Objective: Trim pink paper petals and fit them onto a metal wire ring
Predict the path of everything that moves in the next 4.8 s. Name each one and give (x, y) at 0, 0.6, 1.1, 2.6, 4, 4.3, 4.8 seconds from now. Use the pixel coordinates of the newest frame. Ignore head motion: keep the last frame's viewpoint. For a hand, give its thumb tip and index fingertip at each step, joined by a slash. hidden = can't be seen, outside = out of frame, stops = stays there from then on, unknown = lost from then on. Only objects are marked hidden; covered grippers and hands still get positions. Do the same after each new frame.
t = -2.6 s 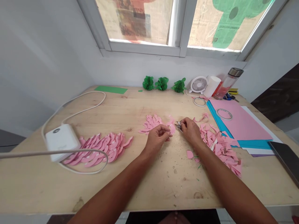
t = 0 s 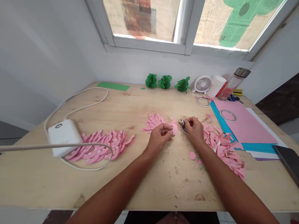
right hand: (186, 122)/(185, 123) (186, 121)/(186, 122) (175, 131)/(175, 132) stops

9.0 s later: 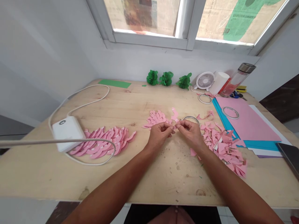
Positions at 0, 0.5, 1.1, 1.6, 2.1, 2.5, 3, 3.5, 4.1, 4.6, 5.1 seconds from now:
right hand: (178, 126)/(176, 128) (181, 123)/(180, 124) (181, 121)/(179, 120) (177, 124)/(177, 128) stops

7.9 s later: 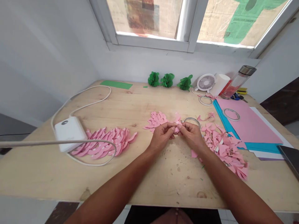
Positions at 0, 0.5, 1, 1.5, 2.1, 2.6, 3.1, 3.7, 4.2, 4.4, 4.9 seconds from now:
left hand: (176, 128)/(178, 128) (181, 132)/(179, 129) (179, 130)/(179, 129) (179, 128)/(178, 128) (176, 126)/(177, 127) (178, 128)/(178, 128) (177, 127)/(176, 127) (176, 127)/(175, 126) (176, 127)/(174, 126) (176, 127)/(174, 126) (176, 127)/(172, 123)
right hand: (178, 125)/(178, 131) (178, 125)/(179, 132) (178, 123)/(180, 133) (180, 123)/(180, 133) (179, 123)/(180, 133) (179, 124)/(180, 134) (177, 127)/(178, 135) stops

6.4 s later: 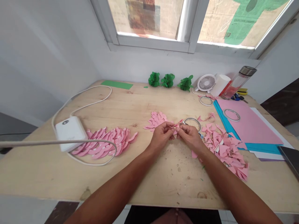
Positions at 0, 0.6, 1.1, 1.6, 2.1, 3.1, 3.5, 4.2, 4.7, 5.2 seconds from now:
pink paper petal piece: (176, 128) (176, 128) (176, 128) (176, 128) (176, 128) (174, 127) (172, 128) (174, 130) (177, 135) (177, 136)
left hand: (177, 129)/(176, 127) (177, 128)/(176, 128) (177, 129)/(176, 128) (176, 129)/(176, 128) (176, 129)/(176, 127) (175, 126)/(173, 124) (175, 127)/(174, 127) (175, 127)/(172, 128) (179, 132)/(175, 133) (180, 133)/(176, 133)
right hand: (176, 128)/(179, 137) (176, 129)/(179, 138) (176, 129)/(179, 138) (176, 129)/(178, 138) (176, 129)/(179, 137) (175, 133)/(181, 140) (174, 136)/(179, 142) (177, 129)/(179, 135) (180, 127)/(179, 130) (180, 127)/(178, 126)

